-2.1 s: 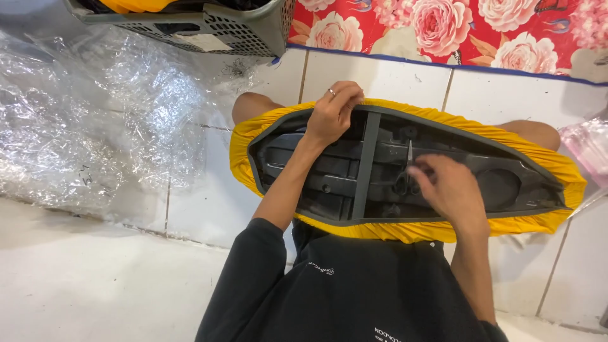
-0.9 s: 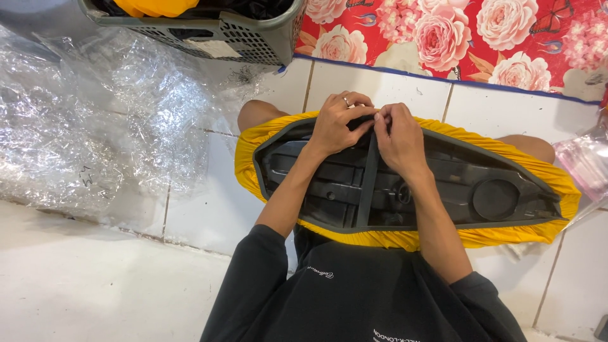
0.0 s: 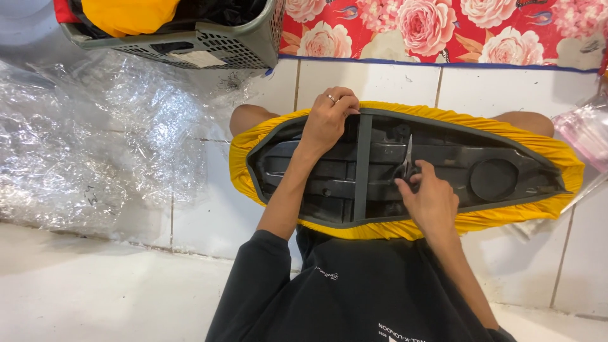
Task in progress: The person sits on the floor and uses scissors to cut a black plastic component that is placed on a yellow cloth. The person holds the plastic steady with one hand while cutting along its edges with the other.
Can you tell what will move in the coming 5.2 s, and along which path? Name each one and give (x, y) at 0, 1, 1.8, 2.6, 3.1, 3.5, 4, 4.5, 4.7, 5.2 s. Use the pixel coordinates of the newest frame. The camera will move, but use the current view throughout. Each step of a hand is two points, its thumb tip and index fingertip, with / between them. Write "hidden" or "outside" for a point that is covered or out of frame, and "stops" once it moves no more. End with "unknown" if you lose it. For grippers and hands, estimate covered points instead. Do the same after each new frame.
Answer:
black-handled scissors: (409, 163) (384, 128) (383, 125) (411, 143) (402, 153) (404, 153) (410, 152) (410, 152) (411, 152) (401, 152)
left hand: (358, 104)/(357, 108) (353, 100)/(360, 108) (357, 99)/(360, 102) (272, 77)/(273, 74) (209, 83)/(222, 78) (229, 88)/(236, 82) (365, 113)/(366, 107) (364, 109)/(367, 109) (367, 106)/(364, 105) (362, 103)/(366, 101)
right hand: (400, 183)/(419, 165) (391, 143)/(390, 122) (388, 141)/(389, 123) (412, 158)/(421, 140) (403, 169)/(412, 151) (405, 169)/(413, 152) (405, 168)/(416, 152) (407, 167)/(418, 152) (406, 168)/(417, 152) (395, 171)/(410, 151)

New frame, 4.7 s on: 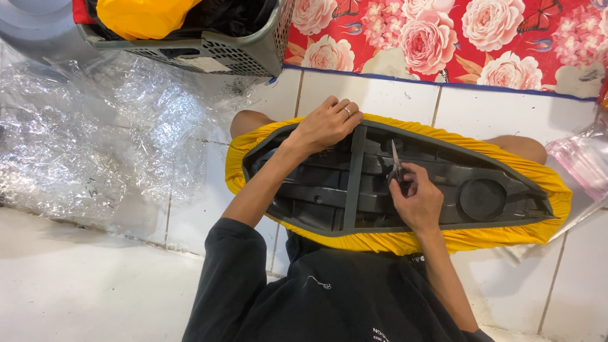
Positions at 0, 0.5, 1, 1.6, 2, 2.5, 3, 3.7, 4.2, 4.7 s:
black-handled scissors: (397, 166) (388, 165) (389, 162) (374, 148) (373, 147) (371, 148) (388, 157) stops
left hand: (357, 119)/(355, 118) (352, 115)/(356, 114) (363, 119)/(360, 120) (361, 114)/(359, 120) (362, 112)/(361, 119) (362, 112)/(363, 119) (257, 91)/(259, 91) (237, 87)/(230, 95) (329, 128)/(335, 116) (349, 122)/(358, 121)
right hand: (394, 181)/(405, 167) (382, 183)/(397, 164) (382, 181)/(397, 163) (370, 162)/(382, 146) (371, 159)/(379, 147) (369, 162)/(373, 150) (382, 170)/(393, 156) stops

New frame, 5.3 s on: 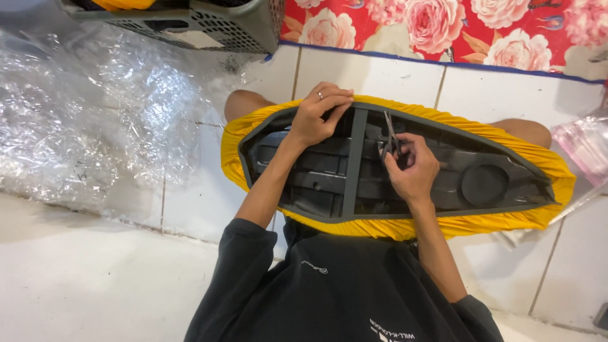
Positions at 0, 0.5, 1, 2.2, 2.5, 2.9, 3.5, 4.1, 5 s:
black-handled scissors: (391, 139) (400, 136) (421, 131) (401, 148) (402, 144) (401, 144) (423, 158) (396, 161) (381, 197)
black plastic motorcycle seat with yellow cover: (393, 168) (394, 168) (406, 169) (394, 152) (395, 146) (393, 141) (391, 145) (393, 148) (404, 153)
left hand: (352, 102)/(356, 101) (357, 166)/(346, 162) (378, 179)/(367, 180) (352, 156)/(357, 143) (338, 196)/(345, 186) (346, 184)/(342, 184) (333, 179)/(328, 177) (340, 188)/(334, 187) (340, 187)/(336, 184)
right hand: (385, 153)/(398, 138) (389, 147)/(404, 133) (412, 142)/(429, 126) (402, 162)/(412, 145) (400, 160)/(410, 144) (400, 161)/(409, 144) (408, 170)/(418, 154) (387, 177)/(397, 160) (378, 211)/(368, 199)

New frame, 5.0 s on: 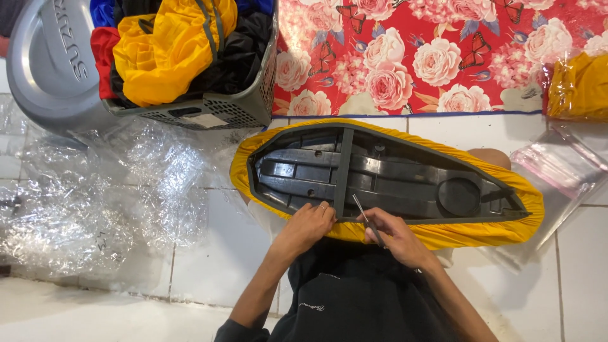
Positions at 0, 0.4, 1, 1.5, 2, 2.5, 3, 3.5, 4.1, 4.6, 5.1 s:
black-handled scissors: (367, 219) (363, 218) (378, 212) (372, 213) (366, 214) (361, 216) (358, 217) (359, 218) (384, 203) (389, 206) (369, 207)
left hand: (334, 222)/(330, 219) (333, 218)/(329, 218) (332, 219)/(331, 220) (337, 216)/(329, 214) (330, 209)/(325, 208) (332, 219)/(331, 216) (332, 218)/(329, 216) (331, 217)/(328, 216) (243, 145)/(243, 141) (220, 146)/(224, 143) (310, 204)/(315, 198)
right hand: (365, 230)/(357, 224) (367, 241)/(366, 215) (386, 238)/(389, 206) (385, 224)/(380, 206) (379, 225)/(372, 207) (373, 226)/(367, 210) (371, 227)/(366, 215) (367, 224)/(362, 216) (389, 212)/(385, 199) (394, 215)/(393, 206) (381, 223)/(376, 200)

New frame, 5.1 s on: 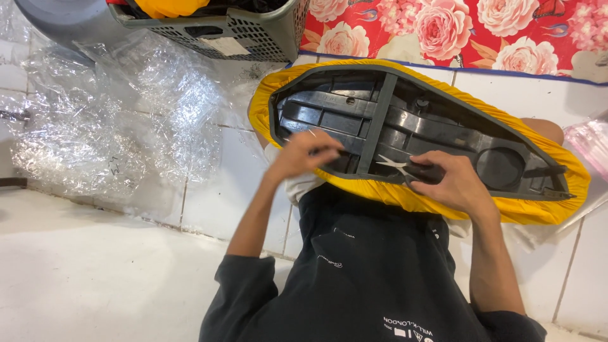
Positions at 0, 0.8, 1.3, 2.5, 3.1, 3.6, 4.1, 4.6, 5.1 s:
black-handled scissors: (401, 166) (397, 168) (388, 180) (381, 180) (387, 177) (415, 170) (421, 168) (420, 165) (430, 155)
left hand: (337, 154)/(344, 149) (358, 175)/(351, 172) (356, 167)/(350, 167) (353, 175)/(350, 171) (350, 170)/(348, 168) (241, 78)/(246, 75) (239, 76)/(245, 72) (252, 77)/(259, 66) (277, 82)/(277, 81)
right hand: (411, 184)/(411, 159) (406, 188)/(406, 163) (399, 195)/(397, 174) (389, 194)/(387, 177) (396, 187)/(393, 175) (424, 182)/(423, 164) (430, 183)/(431, 165) (425, 179)/(426, 161) (428, 169)/(435, 152)

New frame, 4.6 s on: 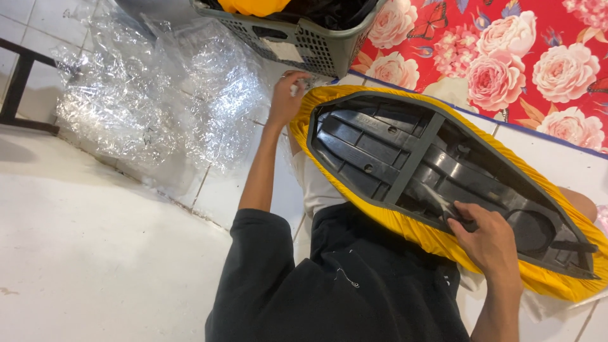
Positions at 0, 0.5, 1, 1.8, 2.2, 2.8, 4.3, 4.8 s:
black-handled scissors: (448, 209) (461, 202) (459, 198) (416, 175) (345, 125) (339, 133) (357, 141) (355, 140)
black plastic motorcycle seat with yellow cover: (445, 184) (445, 184) (435, 193) (438, 190) (435, 187) (431, 189) (434, 183) (419, 180)
left hand: (303, 86)/(312, 77) (325, 95)/(326, 94) (317, 123)/(317, 123) (320, 109)/(321, 114) (316, 105)/(315, 110) (311, 101)/(311, 109) (311, 133)/(304, 134) (288, 129)/(290, 131)
right hand: (451, 224)/(455, 207) (456, 215)/(467, 200) (452, 208)/(465, 200) (415, 187)/(422, 172) (348, 140)/(357, 122) (345, 147)/(347, 132) (361, 151)/(359, 142) (360, 150)/(358, 141)

